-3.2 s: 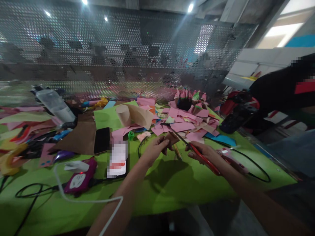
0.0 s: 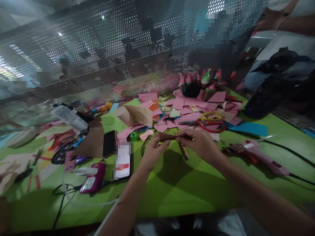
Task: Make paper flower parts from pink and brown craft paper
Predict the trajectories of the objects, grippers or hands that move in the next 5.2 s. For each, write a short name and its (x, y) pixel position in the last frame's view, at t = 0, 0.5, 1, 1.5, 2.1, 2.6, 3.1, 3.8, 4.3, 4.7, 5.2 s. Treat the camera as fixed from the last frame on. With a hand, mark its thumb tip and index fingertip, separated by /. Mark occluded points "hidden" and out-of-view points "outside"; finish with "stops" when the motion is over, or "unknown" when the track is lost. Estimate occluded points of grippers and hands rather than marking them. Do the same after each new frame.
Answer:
right hand: (177, 138)/(176, 140) (176, 140)/(173, 137) (177, 140)/(176, 134) (177, 137)/(177, 137) (175, 136)/(178, 137) (174, 138)/(177, 140) (174, 139)/(178, 141) (172, 142)/(176, 143) (177, 135)/(178, 140) (178, 131)/(178, 137) (179, 133)/(180, 137)

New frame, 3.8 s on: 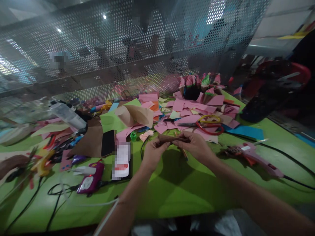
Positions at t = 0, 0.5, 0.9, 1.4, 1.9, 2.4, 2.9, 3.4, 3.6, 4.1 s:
small brown paper piece: (168, 139) (169, 138) (169, 137) (170, 138) (170, 139) (170, 138) (169, 137) (166, 133) (164, 134) (170, 138)
left hand: (173, 143)/(173, 140) (169, 141)/(171, 137) (167, 140)/(168, 137) (168, 139)/(170, 137) (171, 142)/(172, 138) (166, 139)/(165, 142) (164, 139)/(163, 141) (167, 138)/(161, 129) (167, 137)/(166, 135) (170, 139)/(171, 141)
right hand: (173, 142)/(177, 144) (177, 136)/(178, 140) (179, 132)/(178, 138) (180, 134)/(180, 138) (175, 139)/(177, 142) (176, 137)/(178, 141) (174, 139)/(178, 142) (174, 139)/(177, 141) (172, 143)/(174, 143) (174, 143)/(172, 137)

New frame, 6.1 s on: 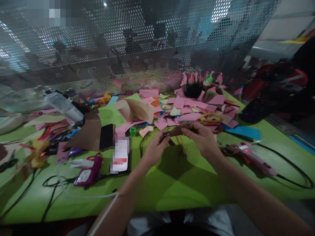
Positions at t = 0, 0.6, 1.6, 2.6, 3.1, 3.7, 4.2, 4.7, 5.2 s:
small brown paper piece: (177, 130) (178, 132) (178, 134) (179, 132) (180, 131) (182, 129) (188, 126) (183, 128) (182, 129)
left hand: (171, 136)/(172, 135) (171, 141)/(171, 146) (174, 145)/(172, 151) (175, 145)/(175, 149) (175, 143)/(172, 149) (172, 142)/(174, 146) (172, 143)/(173, 151) (172, 141)/(171, 139) (171, 140)/(172, 144)
right hand: (182, 129)/(184, 132) (182, 131)/(184, 133) (182, 131)/(181, 135) (184, 129)/(184, 132) (184, 128)/(185, 133) (186, 125)/(188, 128) (192, 121)/(195, 124) (188, 124)/(191, 129) (188, 124)/(190, 129)

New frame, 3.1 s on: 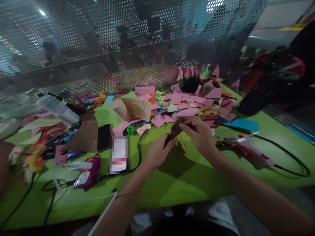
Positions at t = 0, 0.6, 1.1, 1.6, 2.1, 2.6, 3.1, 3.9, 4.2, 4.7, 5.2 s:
small brown paper piece: (177, 127) (179, 126) (184, 122) (180, 125) (179, 125) (178, 126) (173, 128) stops
left hand: (173, 140)/(170, 146) (170, 139)/(172, 143) (169, 140)/(171, 148) (169, 138)/(169, 136) (169, 138)/(169, 141) (168, 136)/(169, 138) (166, 137)/(168, 139) (168, 135)/(167, 138) (165, 137)/(165, 138) (167, 132)/(166, 139) (169, 133)/(166, 142)
right hand: (181, 124)/(182, 129) (183, 121)/(185, 124) (189, 117)/(191, 120) (185, 120)/(188, 125) (185, 121)/(187, 125) (183, 122)/(185, 126) (175, 129)/(181, 130) (176, 128)/(178, 130) (173, 130)/(177, 128) (177, 126)/(182, 130) (178, 126)/(183, 129)

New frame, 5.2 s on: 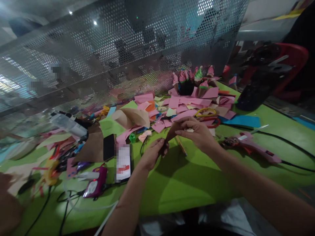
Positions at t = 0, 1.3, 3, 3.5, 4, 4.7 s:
left hand: (167, 138)/(167, 146) (167, 141)/(171, 144) (166, 140)/(167, 140) (166, 140)/(166, 142) (168, 141)/(168, 145) (169, 141)/(170, 144)

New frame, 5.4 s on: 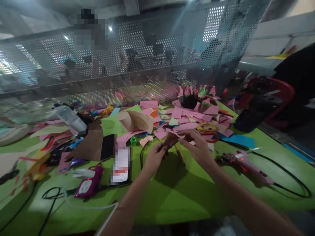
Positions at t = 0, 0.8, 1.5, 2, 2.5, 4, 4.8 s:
small brown paper piece: (170, 140) (169, 144) (172, 144) (172, 143) (171, 141) (176, 139) (179, 138)
left hand: (169, 147)/(168, 152) (167, 143)/(166, 148) (174, 150)/(170, 149) (173, 150)/(170, 145) (165, 145)/(168, 149) stops
right hand: (178, 139)/(178, 136) (173, 147)/(175, 148) (175, 145)/(177, 147) (174, 146)/(174, 147) (175, 144)/(179, 147) unknown

